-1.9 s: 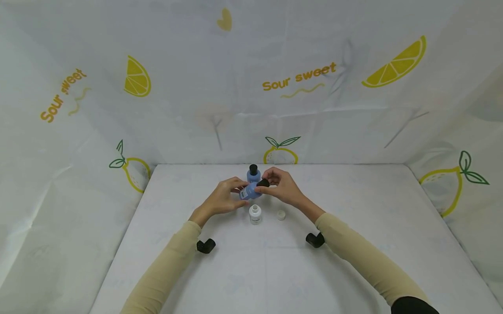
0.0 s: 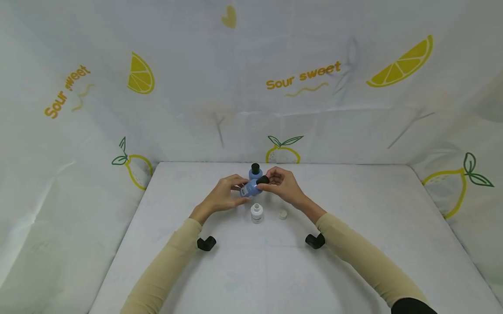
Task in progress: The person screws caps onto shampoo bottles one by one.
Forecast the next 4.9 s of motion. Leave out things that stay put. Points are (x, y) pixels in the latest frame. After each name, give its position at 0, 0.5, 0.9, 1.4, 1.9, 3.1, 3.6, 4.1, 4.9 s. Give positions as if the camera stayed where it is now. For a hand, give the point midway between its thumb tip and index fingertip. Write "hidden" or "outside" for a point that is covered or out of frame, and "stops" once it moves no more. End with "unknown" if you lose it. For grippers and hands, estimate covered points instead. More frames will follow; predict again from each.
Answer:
black bottle cap: (263, 181) (264, 181) (264, 183) (262, 183) (263, 183) (261, 182) (262, 181) (256, 179) (253, 186)
right hand: (269, 184) (269, 186) (269, 185) (267, 185) (267, 185) (266, 184) (266, 184) (271, 180) (282, 184)

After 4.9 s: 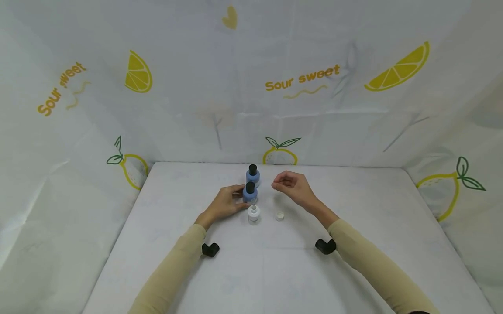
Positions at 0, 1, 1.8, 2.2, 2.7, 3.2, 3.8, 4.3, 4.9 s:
white shampoo bottle: (254, 215) (254, 215) (255, 213) (252, 211) (248, 205) (248, 204) (249, 206) (250, 209) (250, 210)
white bottle cap: (280, 215) (280, 215) (282, 215) (281, 214) (281, 212) (278, 201) (265, 201) stops
left hand: (254, 197) (249, 215) (261, 218) (257, 216) (251, 210) (251, 210) (253, 212) stops
right hand: (279, 186) (286, 201) (286, 215) (285, 217) (286, 215) (282, 205) (270, 205) (268, 202) (264, 204)

